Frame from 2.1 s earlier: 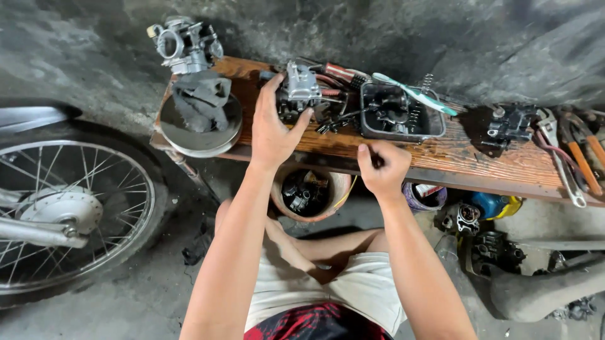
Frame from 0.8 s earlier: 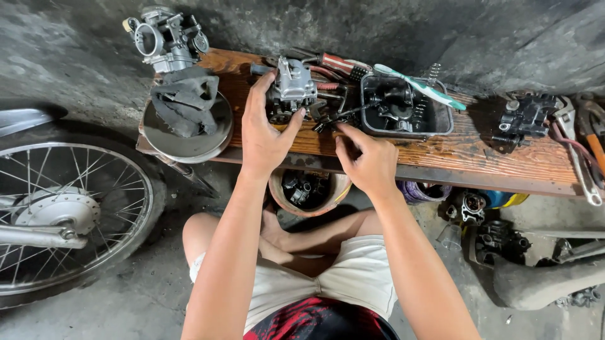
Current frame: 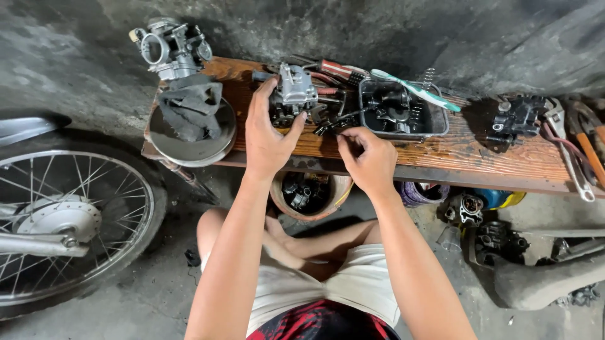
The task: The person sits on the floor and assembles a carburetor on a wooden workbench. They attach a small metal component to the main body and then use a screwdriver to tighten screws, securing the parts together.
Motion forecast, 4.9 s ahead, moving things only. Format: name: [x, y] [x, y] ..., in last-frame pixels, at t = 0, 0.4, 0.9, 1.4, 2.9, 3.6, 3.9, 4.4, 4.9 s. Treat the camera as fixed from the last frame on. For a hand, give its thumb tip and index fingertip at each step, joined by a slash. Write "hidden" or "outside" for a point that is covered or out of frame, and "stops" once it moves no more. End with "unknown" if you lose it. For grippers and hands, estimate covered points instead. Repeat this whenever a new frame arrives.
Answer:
left hand: [305, 112]/[276, 77] [330, 134]/[329, 109] [341, 137]/[347, 132] [336, 128]/[334, 124] [315, 87]/[305, 91] [317, 103]/[312, 91] [318, 101]/[314, 88] [313, 102]/[314, 89] [301, 98]/[274, 42]
right hand: [338, 138]/[342, 136] [346, 139]/[345, 138] [348, 139]/[348, 140] [347, 142]/[344, 143] [344, 146]/[349, 152] [344, 144]/[342, 126] stops

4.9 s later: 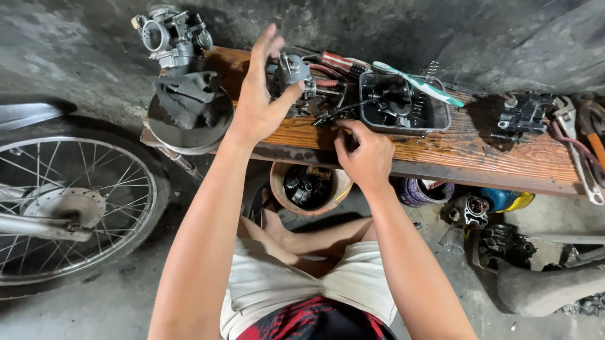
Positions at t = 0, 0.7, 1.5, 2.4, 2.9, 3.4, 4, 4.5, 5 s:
left hand: [300, 90]/[272, 31] [310, 105]/[276, 53] [324, 134]/[329, 132] [271, 81]/[272, 68] [266, 80]/[271, 74] [269, 79]/[274, 77] [287, 107]/[264, 69] [307, 130]/[312, 124] [296, 131]/[280, 91]
right hand: [342, 136]/[342, 121] [341, 134]/[340, 119] [341, 130]/[337, 126] [342, 132]/[338, 126] [340, 134]/[339, 127] [337, 132]/[338, 127] [341, 136]/[348, 157] [348, 130]/[352, 152] [340, 134]/[344, 119]

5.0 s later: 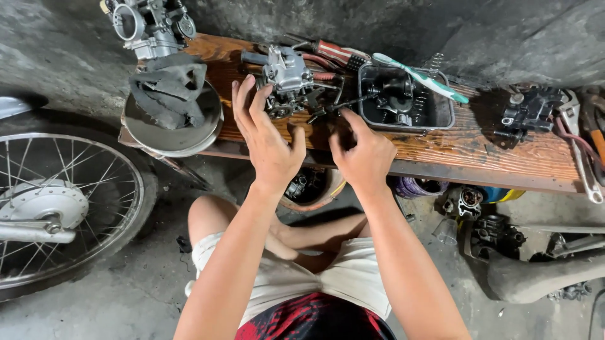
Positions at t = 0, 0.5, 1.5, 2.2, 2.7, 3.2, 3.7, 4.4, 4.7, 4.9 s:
thin black rod: [344, 104] [340, 100] [342, 104] [362, 78] [362, 78] hidden hidden hidden hidden hidden
left hand: [291, 127]/[273, 85] [292, 130]/[276, 87] [286, 131]/[279, 102] [281, 130]/[284, 111] [294, 111]/[262, 81] [318, 100]/[256, 66] [304, 97]/[255, 44] [304, 103]/[249, 53] [297, 108]/[261, 54] [296, 107]/[261, 54]
right hand: [338, 130]/[342, 115] [338, 131]/[339, 104] [353, 108]/[351, 102] [331, 154]/[353, 179] [325, 128]/[326, 120] [330, 126]/[333, 117] [329, 120]/[333, 114] [334, 110]/[336, 102] [319, 57]/[317, 57] [312, 58]/[308, 55]

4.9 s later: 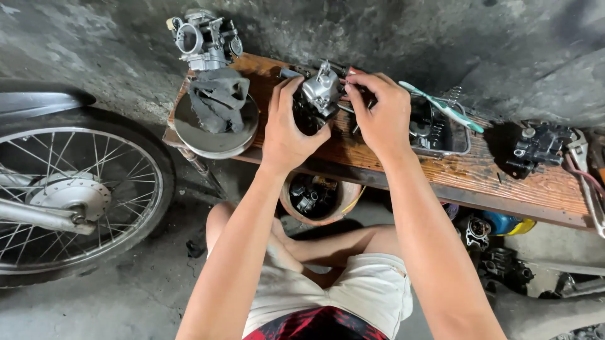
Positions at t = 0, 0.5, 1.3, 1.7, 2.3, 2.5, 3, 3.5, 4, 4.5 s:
stars-and-stripes screwdriver: [354, 72] [363, 75] [366, 78] [365, 60] [434, 79] [431, 80] [402, 79] [403, 75] [388, 70] [366, 59]
left hand: [327, 124]/[303, 74] [332, 122]/[304, 74] [329, 124]/[303, 75] [326, 122]/[300, 76] [326, 122]/[300, 76] [320, 125]/[305, 87] [305, 125]/[309, 83] [330, 120]/[311, 78] stops
right hand: [350, 81]/[347, 79] [374, 77]/[376, 66] [386, 80]/[391, 82] [382, 69]/[391, 52] [476, 65]/[477, 56] [476, 63]/[475, 51] [436, 53]/[439, 37] [437, 50]/[438, 33] [407, 44]/[417, 15] [384, 36]/outside

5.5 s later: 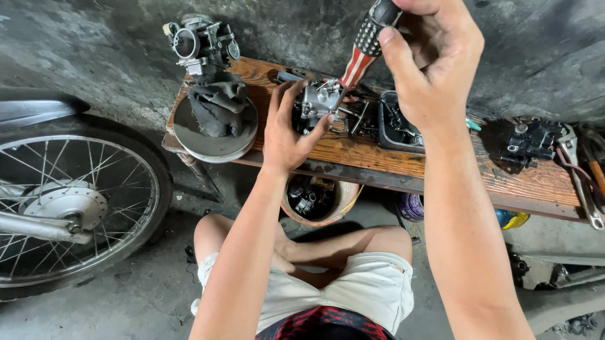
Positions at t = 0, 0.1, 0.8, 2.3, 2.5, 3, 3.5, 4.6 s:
right hand: [382, 35]/[399, 8] [372, 36]/[399, 7] [374, 36]/[413, 13] [379, 46]/[400, 10] [375, 50]/[400, 15] [369, 50]/[394, 8] [357, 57]/[397, 11] [387, 65]/[409, 53]

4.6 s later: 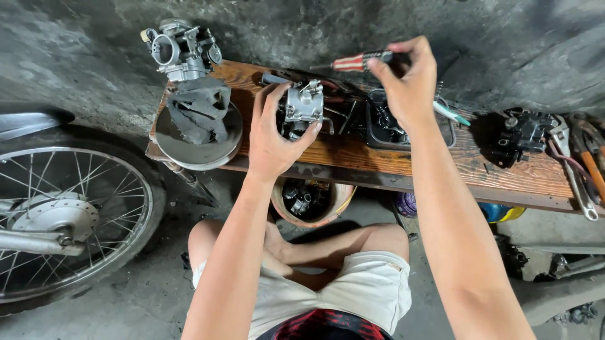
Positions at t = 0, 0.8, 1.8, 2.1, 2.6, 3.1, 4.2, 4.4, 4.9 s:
silver carburetor with float bowl: [303, 107] [302, 107] [302, 107] [303, 106] [303, 106] [304, 107] [307, 119] stops
stars-and-stripes screwdriver: [356, 63] [355, 87] stops
gray tubular metal tool: [273, 79] [273, 79] [273, 79] [273, 79] [269, 78] [274, 71] [295, 159] [283, 155] hidden
left hand: [317, 126]/[289, 85] [320, 123]/[290, 84] [319, 123]/[290, 86] [319, 123]/[290, 87] [319, 122]/[290, 88] [320, 124]/[290, 89] [300, 156]/[266, 122] [289, 154]/[275, 139] [277, 169]/[267, 148]
right hand: [372, 64]/[393, 51] [332, 95]/[337, 92] [328, 95]/[322, 94] [327, 98]/[311, 92] [302, 92]/[295, 80] [303, 85]/[304, 79] [315, 167]/[314, 157] [327, 147]/[323, 146] [336, 140]/[330, 137]

